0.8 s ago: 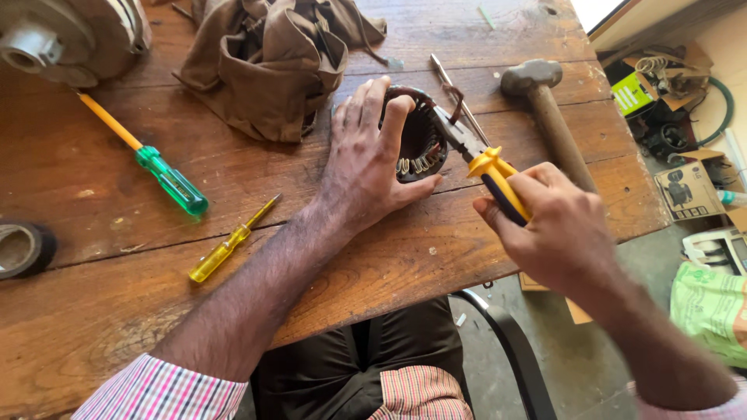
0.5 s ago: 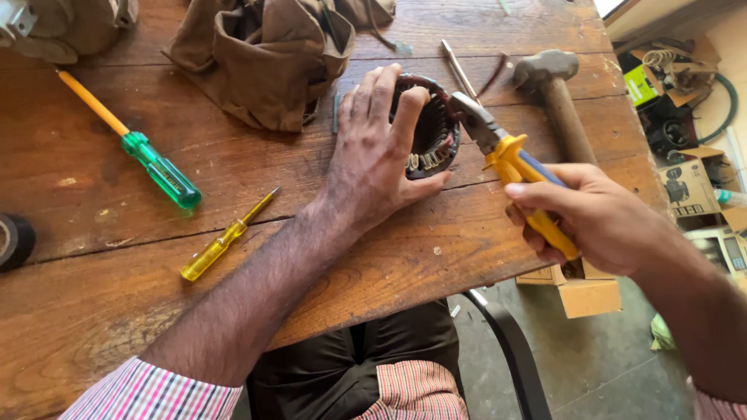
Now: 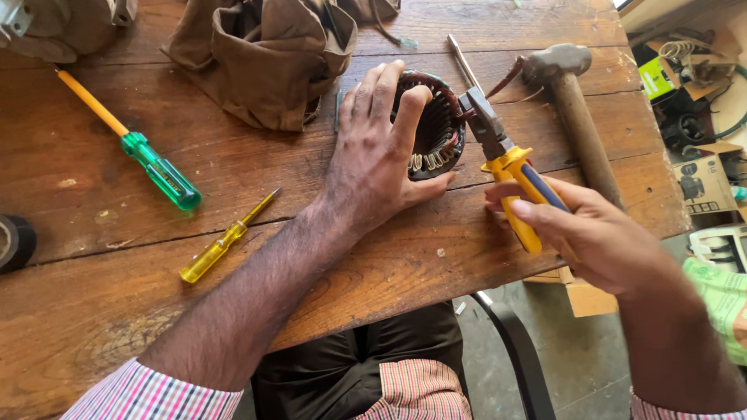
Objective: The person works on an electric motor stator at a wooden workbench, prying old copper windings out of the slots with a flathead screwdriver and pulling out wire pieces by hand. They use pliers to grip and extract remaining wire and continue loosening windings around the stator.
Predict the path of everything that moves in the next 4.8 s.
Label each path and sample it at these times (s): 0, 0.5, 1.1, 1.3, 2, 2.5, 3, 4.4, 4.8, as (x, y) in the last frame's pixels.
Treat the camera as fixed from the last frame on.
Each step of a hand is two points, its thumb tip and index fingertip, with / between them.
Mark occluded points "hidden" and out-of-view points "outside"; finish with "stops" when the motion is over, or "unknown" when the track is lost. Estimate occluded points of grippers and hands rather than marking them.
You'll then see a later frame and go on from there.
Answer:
yellow-handled pliers: (507, 162) (533, 176) (573, 159) (554, 151) (516, 211) (489, 188) (508, 179) (485, 163) (476, 157)
round motor stator: (425, 126) (424, 126) (424, 126) (424, 125) (416, 144) (416, 144) (416, 144) (424, 114) (420, 111)
reddish copper wire bundle: (502, 84) (498, 86) (498, 86) (498, 86) (484, 74) hidden hidden hidden hidden
left hand: (449, 176)/(425, 89) (450, 174)/(426, 90) (447, 174)/(423, 90) (451, 176)/(425, 88) (498, 96)/(502, 70) (473, 101)/(475, 97) (461, 119)/(467, 113) (443, 79)/(441, 83) (437, 76)/(440, 78)
right hand: (526, 206)/(500, 198) (539, 225)/(530, 207) (576, 215)/(584, 166) (578, 196)/(577, 152) (549, 265)/(504, 245) (523, 229)/(485, 220) (518, 212)/(509, 216) (497, 218)/(485, 203) (511, 201)/(492, 192)

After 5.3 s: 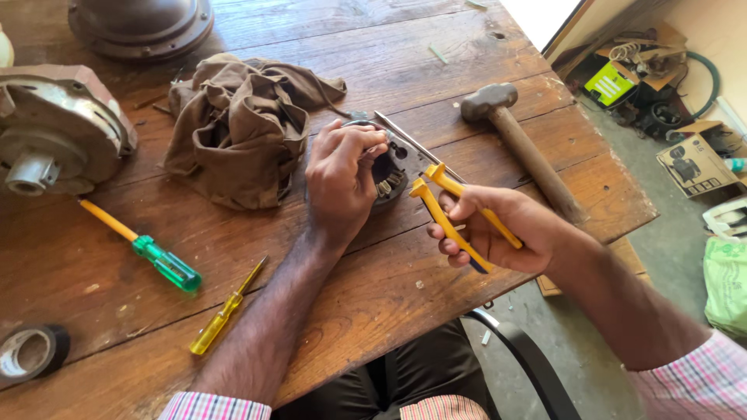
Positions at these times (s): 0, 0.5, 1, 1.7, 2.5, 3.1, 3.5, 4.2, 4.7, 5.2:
yellow-handled pliers: (428, 181) (412, 180) (413, 182) (417, 179) (414, 183) (470, 189) (467, 196) (460, 214) stops
round motor stator: (373, 166) (372, 161) (366, 171) (369, 172) (367, 179) (375, 179) (384, 179) (367, 172) stops
reddish copper wire bundle: hidden hidden hidden (348, 136) (341, 131) (355, 136) (390, 154) (409, 158) (424, 178) (430, 179)
left hand: (379, 140)/(380, 138) (361, 134)/(360, 136) (359, 131)/(356, 132) (352, 129)/(352, 130) (333, 121)/(334, 120) (328, 119)/(331, 119) (375, 135)/(381, 137) (400, 145)/(403, 142) (422, 182)/(433, 168) (413, 168)/(420, 167)
right hand: (454, 211)/(437, 208) (419, 222)/(438, 204) (425, 203)/(423, 211) (426, 204)/(432, 208) (425, 213)/(425, 206) (467, 218)/(485, 193) (420, 195)/(431, 148) (426, 188)/(425, 153) (448, 187)/(435, 175) (444, 199)/(436, 176)

